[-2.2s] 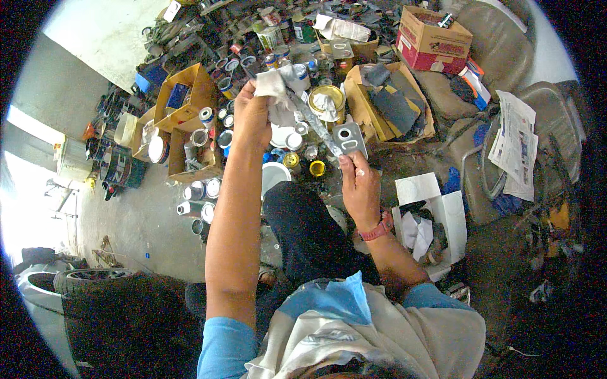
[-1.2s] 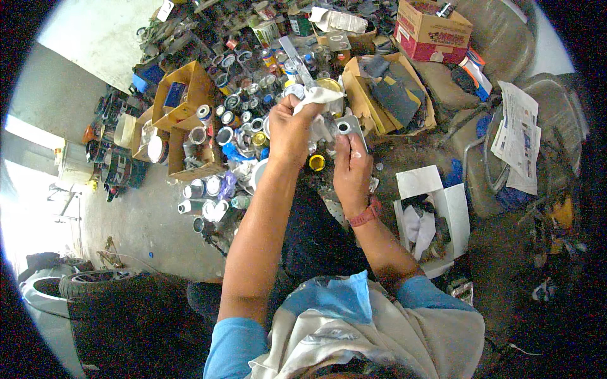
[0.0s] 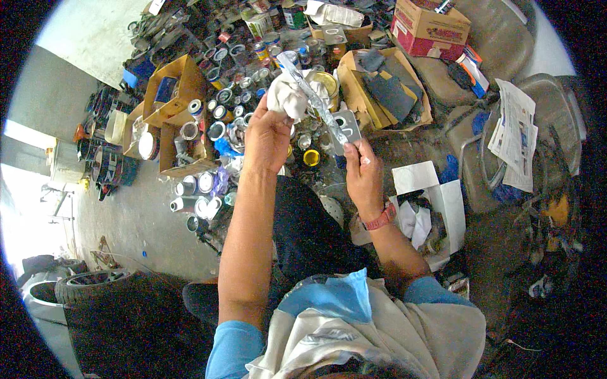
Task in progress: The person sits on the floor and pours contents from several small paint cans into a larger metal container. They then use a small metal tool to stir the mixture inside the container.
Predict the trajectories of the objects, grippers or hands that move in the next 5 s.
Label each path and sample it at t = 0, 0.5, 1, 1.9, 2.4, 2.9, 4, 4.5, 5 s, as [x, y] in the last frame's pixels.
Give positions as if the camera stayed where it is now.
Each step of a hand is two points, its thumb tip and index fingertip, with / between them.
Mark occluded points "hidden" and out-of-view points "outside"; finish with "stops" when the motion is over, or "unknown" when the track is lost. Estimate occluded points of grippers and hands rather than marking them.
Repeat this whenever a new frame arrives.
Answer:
flat metal stirring stick: [314, 99] [307, 113] [321, 77] [301, 93] [301, 92] [332, 69] [347, 98] [257, 81] [193, 154]
white wiping rag: [288, 97] [275, 80] [323, 97] [276, 95] [292, 93] [313, 134] [316, 86] [320, 80] [320, 80]
left hand: [283, 109]/[282, 85] [270, 77]/[266, 70] [324, 98]/[311, 97] [277, 92]/[273, 82] [304, 94]/[300, 83] [322, 127]/[316, 118] [290, 80]/[280, 78] [173, 213]/[172, 218] [192, 225]/[192, 227]
right hand: [347, 144]/[348, 150] [339, 153]/[342, 160] [345, 128]/[345, 134] [336, 133]/[341, 138] [335, 135]/[338, 141] [357, 116]/[359, 115] [359, 127]/[358, 126] [275, 92]/[276, 87] [187, 143]/[193, 143]

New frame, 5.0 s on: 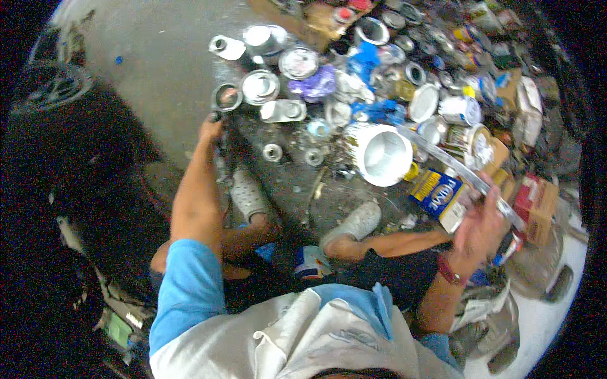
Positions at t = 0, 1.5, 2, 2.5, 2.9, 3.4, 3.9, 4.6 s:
flat metal stirring stick: [460, 171] [421, 323] [412, 282] [411, 275] [410, 279] [410, 276] [410, 280] [408, 274]
spray gun with open metal cup: [226, 99] [361, 217] [367, 202] stops
left hand: [226, 118]/[220, 115] [329, 249]/[335, 216] [335, 228]/[334, 201] [338, 229]/[336, 202] stops
right hand: [497, 191]/[484, 177] [402, 337]/[413, 316] [392, 296]/[411, 279] [391, 289]/[411, 274] [394, 291]/[407, 273] [392, 290]/[409, 275] [393, 294]/[406, 276] [398, 284]/[403, 272]

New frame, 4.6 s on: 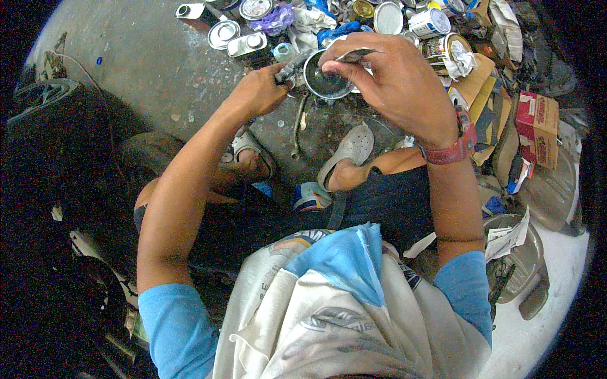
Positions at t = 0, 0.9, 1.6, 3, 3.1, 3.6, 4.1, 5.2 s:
flat metal stirring stick: [347, 58] [346, 60] [344, 56] [337, 57] [334, 51] [339, 59] stops
right hand: [337, 69]/[344, 64] [330, 71]/[341, 64] [335, 67]/[340, 62] [319, 71]/[334, 63] [316, 67]/[335, 60] [321, 71]/[346, 65] [326, 70]/[334, 63] [327, 70]/[335, 63]

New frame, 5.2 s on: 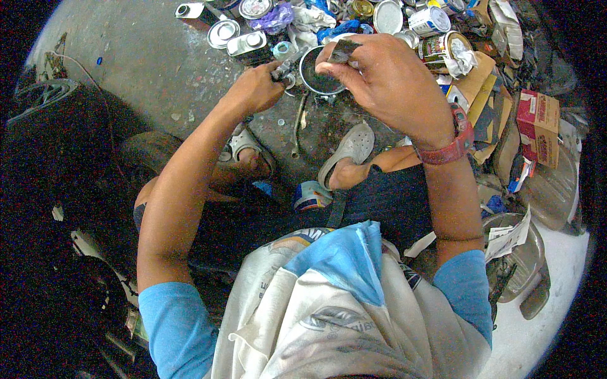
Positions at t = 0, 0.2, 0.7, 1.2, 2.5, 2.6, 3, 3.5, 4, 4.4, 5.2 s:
flat metal stirring stick: [339, 55] [339, 59] [351, 36] [349, 45] [343, 42] [341, 48] [341, 44] [340, 44] [340, 42] [339, 47] [342, 38]
right hand: [326, 67]/[334, 60] [330, 68]/[332, 63] [332, 47]/[333, 38] [336, 56]/[348, 51] [331, 62]/[344, 50] [329, 63]/[340, 49] [328, 61]/[341, 48] [326, 58]/[342, 51] [328, 58]/[348, 56] [328, 63]/[347, 56] [325, 56]/[361, 54]

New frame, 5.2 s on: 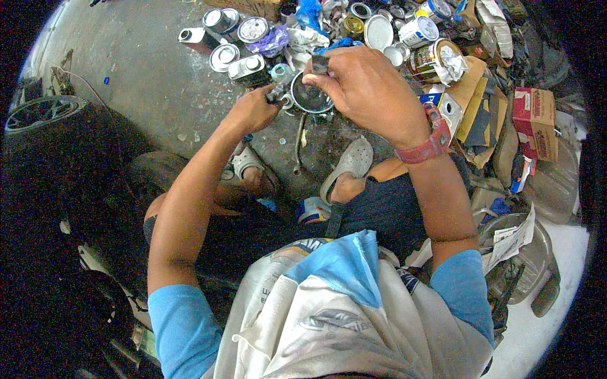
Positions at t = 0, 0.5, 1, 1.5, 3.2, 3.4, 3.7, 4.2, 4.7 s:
right hand: [305, 83]/[337, 78] [302, 85]/[325, 79] [308, 85]/[323, 80] [305, 86]/[316, 77] [308, 83]/[323, 76] [306, 82]/[328, 78] [305, 82]/[324, 78] stops

